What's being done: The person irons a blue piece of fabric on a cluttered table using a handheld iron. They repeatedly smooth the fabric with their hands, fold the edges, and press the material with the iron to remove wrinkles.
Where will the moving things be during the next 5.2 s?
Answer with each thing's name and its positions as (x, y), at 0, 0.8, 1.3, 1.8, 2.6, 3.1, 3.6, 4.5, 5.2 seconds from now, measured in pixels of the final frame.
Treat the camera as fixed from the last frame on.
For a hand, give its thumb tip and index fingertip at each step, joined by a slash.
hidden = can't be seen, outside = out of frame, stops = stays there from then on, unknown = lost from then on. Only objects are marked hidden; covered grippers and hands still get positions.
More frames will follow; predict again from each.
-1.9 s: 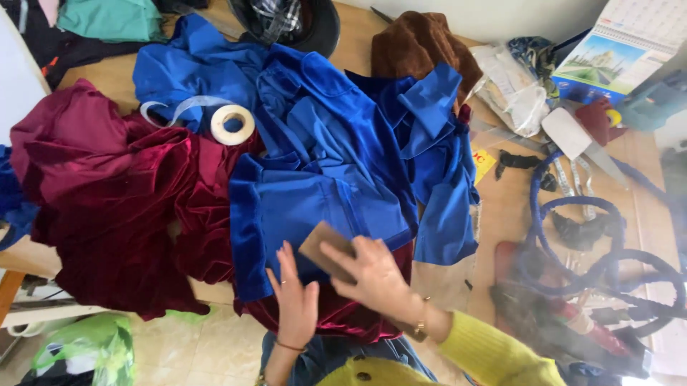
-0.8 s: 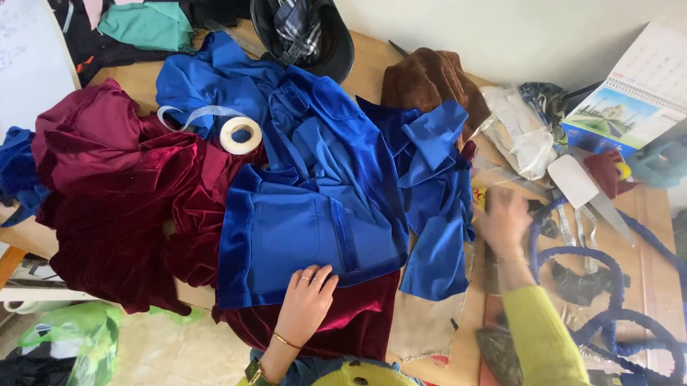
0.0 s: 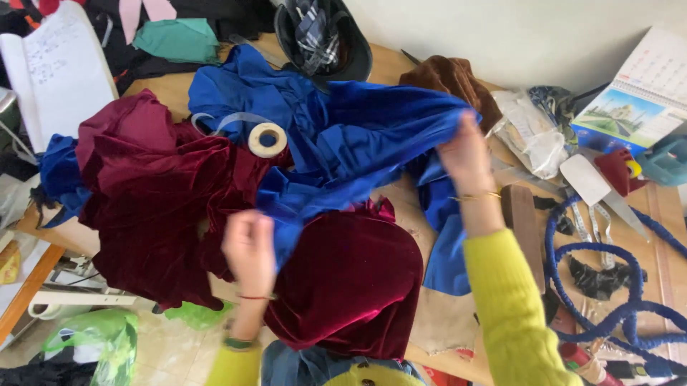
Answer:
blue velvet garment: (349, 150) (330, 175) (348, 200) (355, 205) (344, 205) (353, 193) (336, 188) (324, 160) (286, 196)
left hand: (265, 220)/(266, 223) (252, 192)/(250, 176) (258, 256)/(268, 247) (265, 269)/(276, 263) (286, 278)/(297, 265) (288, 254)/(291, 245) (278, 219)/(283, 213) (208, 161)/(207, 159) (295, 257)/(294, 250)
right hand: (460, 116)/(456, 118) (482, 144)/(477, 151) (453, 220)/(450, 229) (460, 216)/(466, 224) (460, 228)/(457, 233) (500, 166)/(492, 174) (460, 123)/(454, 135) (506, 129)/(498, 134) (410, 199)/(402, 195)

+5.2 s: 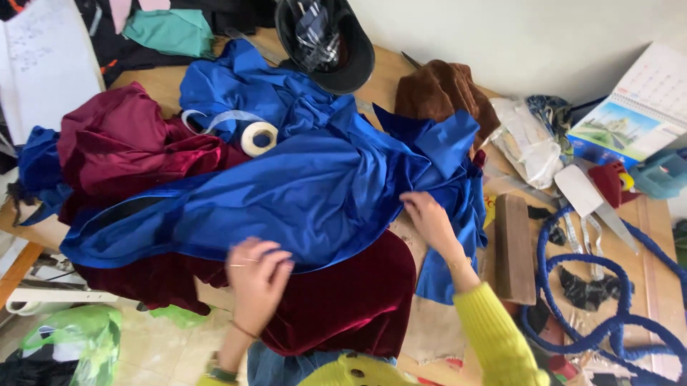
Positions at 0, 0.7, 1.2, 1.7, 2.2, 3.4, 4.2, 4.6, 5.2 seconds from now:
blue velvet garment: (279, 198) (280, 199) (288, 187) (274, 207) (273, 205) (280, 203) (278, 207) (284, 207) (294, 199)
left hand: (287, 263)/(286, 255) (323, 267)/(320, 263) (240, 229)/(234, 227) (246, 253)/(239, 244) (234, 257)/(232, 249) (283, 256)/(292, 253) (394, 263)/(400, 238) (393, 254)/(385, 222) (410, 272)/(412, 237)
right hand: (406, 204)/(398, 200) (399, 160)/(400, 159) (476, 191)/(467, 188) (412, 254)/(418, 240) (407, 262)/(412, 256) (401, 269)/(394, 257) (368, 313)/(372, 284) (400, 305)/(401, 283) (418, 288)/(428, 270)

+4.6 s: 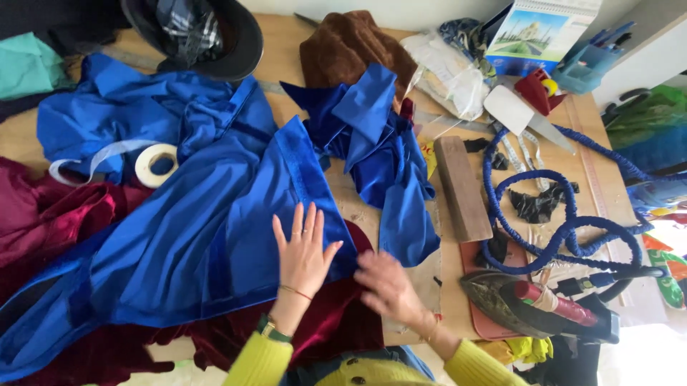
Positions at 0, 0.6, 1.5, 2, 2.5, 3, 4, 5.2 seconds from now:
blue velvet garment: (209, 236) (213, 225) (216, 238) (194, 239) stops
blue fabric strip: (366, 109) (366, 109) (379, 124) (405, 309) (351, 366) (305, 301) (319, 284) (315, 284)
steam iron with red handle: (539, 306) (539, 306) (539, 306) (539, 306) (539, 306) (539, 306) (539, 306) (522, 307)
left hand: (342, 242)/(325, 212) (365, 253)/(357, 218) (324, 308)/(289, 281) (361, 360)/(345, 310) (320, 371)/(315, 372) (244, 295)/(236, 293) (226, 297)/(216, 300) (349, 300)/(336, 265)
right hand: (362, 293)/(356, 271) (381, 263)/(385, 242) (423, 110)/(418, 118) (413, 320)/(407, 319) (395, 356)/(395, 344) (367, 248)/(368, 246) (392, 231)/(398, 217) (511, 307)/(520, 282)

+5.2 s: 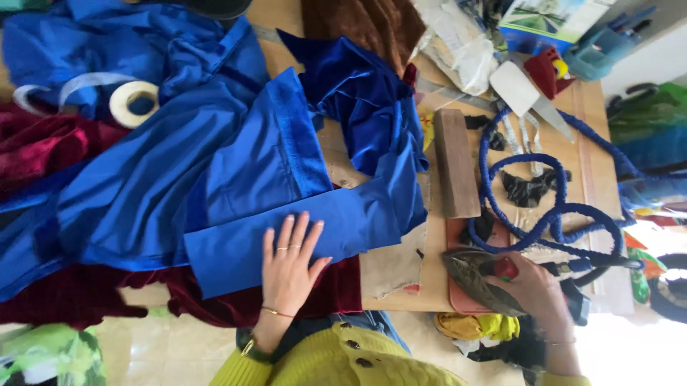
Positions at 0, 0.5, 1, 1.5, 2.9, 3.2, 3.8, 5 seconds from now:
blue fabric strip: (295, 236) (271, 243) (222, 250) (222, 250) (222, 250) (222, 250) (222, 250) (397, 182)
steam iron with red handle: (499, 281) (444, 273) (289, 249) (327, 248) (287, 260) (296, 261) (453, 282) (509, 282)
left hand: (329, 259)/(320, 223) (225, 279)/(192, 251) (211, 286)/(177, 261) (214, 281)/(185, 257) (205, 292)/(181, 272) (205, 291)/(180, 274) (210, 277)/(205, 278) (244, 278)/(241, 265)
right hand: (488, 281)/(501, 259) (441, 269)/(439, 241) (265, 280)/(285, 241) (298, 257)/(316, 230) (248, 281)/(277, 248) (260, 282)/(283, 249) (437, 268)/(446, 257) (386, 216)/(383, 194)

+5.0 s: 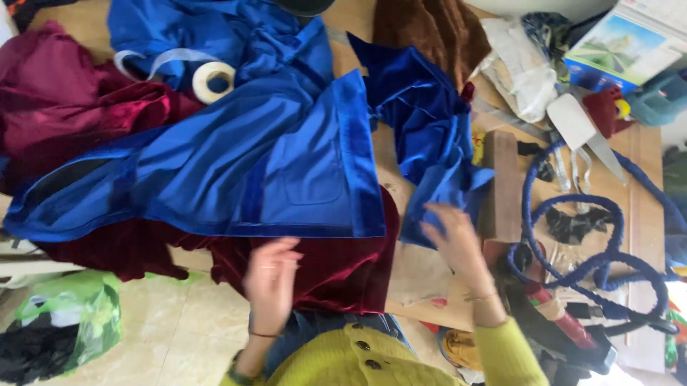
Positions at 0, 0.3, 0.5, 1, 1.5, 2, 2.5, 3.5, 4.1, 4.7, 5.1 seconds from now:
blue velvet garment: (236, 166) (238, 164) (239, 159) (241, 173) (256, 173) (251, 159) (244, 154) stops
blue fabric strip: (451, 193) (452, 189) (452, 189) (452, 189) (452, 189) (452, 189) (452, 189) (457, 186) (410, 256) (378, 297) (338, 259)
left hand: (292, 258)/(291, 246) (234, 240)/(228, 233) (229, 228)/(225, 228) (195, 225)/(198, 216) (216, 204)/(206, 194) (241, 169)/(228, 157) (339, 253)/(328, 216) (347, 257)/(329, 219) (404, 299)/(403, 260) (338, 323)/(332, 314) (274, 274)/(276, 263)
right hand: (428, 225)/(429, 204) (384, 180)/(380, 177) (374, 177)/(379, 176) (375, 181)/(380, 182) (422, 162)/(421, 171) (426, 173)/(427, 178) (362, 222)/(361, 192) (461, 186)/(447, 174) (410, 278)/(415, 283) (440, 295)/(444, 291) (411, 212)/(412, 205)

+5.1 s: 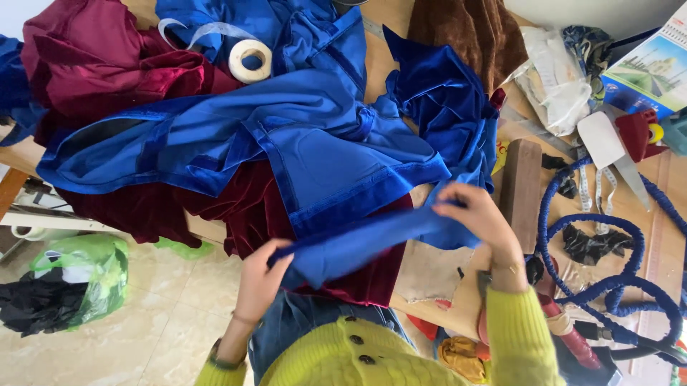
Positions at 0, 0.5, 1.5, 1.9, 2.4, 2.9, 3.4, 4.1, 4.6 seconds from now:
blue fabric strip: (360, 244) (366, 234) (354, 199) (351, 196) (286, 228) (248, 227) stops
steam iron with red handle: (558, 332) (558, 332) (558, 332) (529, 321) (431, 269) (331, 220) (370, 210) (361, 226) (329, 222)
left hand: (290, 254)/(293, 245) (290, 270)/(297, 259) (349, 250)/(336, 212) (325, 250)/(304, 215) (292, 243)/(264, 217) (270, 241)/(254, 220) (267, 241)/(252, 222) (258, 238)/(247, 223) (251, 228)/(245, 217)
right hand: (433, 209)/(435, 203) (437, 186)/(433, 184) (469, 243)/(488, 208) (532, 324)/(551, 325) (441, 281)/(446, 245) (326, 242)/(350, 214) (364, 228)/(379, 197) (354, 255)/(372, 222) (310, 248)/(339, 222)

